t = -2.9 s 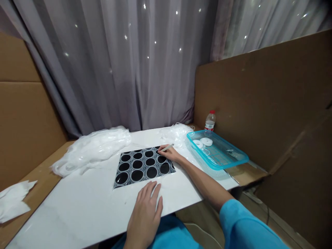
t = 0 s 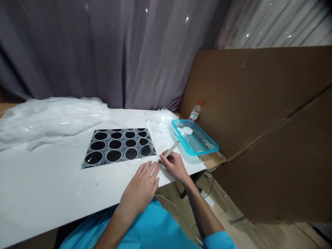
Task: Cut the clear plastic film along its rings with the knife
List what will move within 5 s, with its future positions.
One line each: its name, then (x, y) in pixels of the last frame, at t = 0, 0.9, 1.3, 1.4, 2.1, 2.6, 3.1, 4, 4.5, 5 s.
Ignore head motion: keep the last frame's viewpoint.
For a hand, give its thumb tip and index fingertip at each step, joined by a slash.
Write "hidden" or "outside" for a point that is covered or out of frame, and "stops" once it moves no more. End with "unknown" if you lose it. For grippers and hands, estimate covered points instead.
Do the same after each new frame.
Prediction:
white pen-shaped craft knife: (170, 151) (163, 167) (189, 142) (197, 138) (182, 166) (160, 163) (163, 154) (158, 160) (158, 161) (152, 166)
left hand: (159, 178)/(162, 166) (158, 176)/(162, 166) (157, 177)/(162, 170) (157, 177)/(161, 169) (152, 171)/(149, 152) (120, 170)/(124, 168) (114, 168)/(111, 193) (141, 181)/(146, 167) (140, 182)/(145, 170) (138, 183)/(144, 173)
right hand: (160, 156)/(161, 159) (163, 163)/(158, 163) (184, 139)/(180, 137) (188, 134)/(185, 133) (163, 157)/(156, 158) (141, 166)/(137, 173) (153, 154)/(152, 159) (148, 162)/(149, 167) (147, 163)/(147, 169) (145, 166)/(145, 171)

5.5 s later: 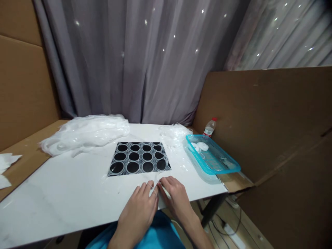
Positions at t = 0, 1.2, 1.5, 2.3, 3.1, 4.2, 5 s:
white pen-shaped craft knife: hidden (196, 171) (190, 171) (177, 172) (187, 157) (205, 142) (200, 160)
clear plastic film with white rings: (141, 160) (141, 160) (141, 160) (141, 160) (141, 161) (142, 160) (150, 163)
left hand: (154, 196)/(159, 185) (153, 198)/(160, 182) (155, 197)/(161, 182) (155, 196)/(164, 177) (156, 196)/(162, 180) (156, 196)/(160, 180) (154, 171)/(160, 169)
right hand: (163, 184)/(161, 188) (188, 164)/(184, 162) (179, 169)/(177, 172) (168, 176)/(166, 183) (184, 152)/(185, 155) (197, 139)/(188, 143) (192, 161)/(185, 167)

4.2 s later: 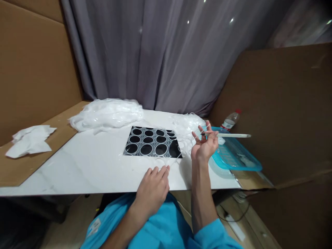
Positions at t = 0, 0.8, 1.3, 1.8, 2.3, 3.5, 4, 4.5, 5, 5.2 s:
white pen-shaped craft knife: (227, 135) (218, 152) (226, 160) (229, 175) (220, 153) (232, 158) (218, 161) (212, 160) (211, 159) (210, 158)
clear plastic film with white rings: (155, 145) (163, 148) (163, 147) (162, 147) (160, 147) stops
left hand: (167, 179)/(171, 166) (167, 156)/(173, 155) (185, 153)/(184, 161) (184, 153)/(184, 159) (194, 160)/(193, 153) (191, 159)/(183, 161) (192, 160)/(181, 159) (189, 152)/(186, 162) (190, 156)/(189, 161) (190, 157)/(189, 161)
right hand: (217, 131)/(205, 134) (208, 152)/(200, 158) (219, 163)/(211, 172) (224, 177)/(217, 186) (216, 153)/(208, 162) (228, 156)/(222, 158) (204, 156)/(197, 157) (199, 156)/(192, 162) (198, 155)/(190, 157) (198, 155)/(189, 157)

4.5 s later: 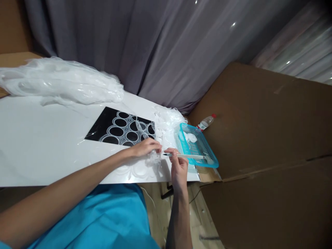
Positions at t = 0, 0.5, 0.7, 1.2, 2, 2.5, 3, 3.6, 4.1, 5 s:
white pen-shaped craft knife: (184, 156) (184, 155) (183, 154) (183, 155) (178, 160) (173, 168) (179, 160) (178, 160) (177, 160) (176, 160)
left hand: (164, 145)/(160, 155) (165, 150)/(162, 154) (164, 151)/(163, 154) (164, 151)/(165, 150) (160, 144)/(160, 146) (154, 139)/(155, 141) (162, 145)/(161, 147) (162, 149)/(162, 151) (159, 151)/(157, 154) (159, 150)/(156, 153)
right hand: (173, 151)/(166, 156) (173, 150)/(165, 151) (173, 150)/(163, 151) (174, 149)/(169, 149) (168, 152)/(164, 153) (164, 161)/(158, 163) (172, 151)/(169, 152) (168, 151)/(166, 150) (164, 151)/(163, 149) (162, 151)/(161, 149)

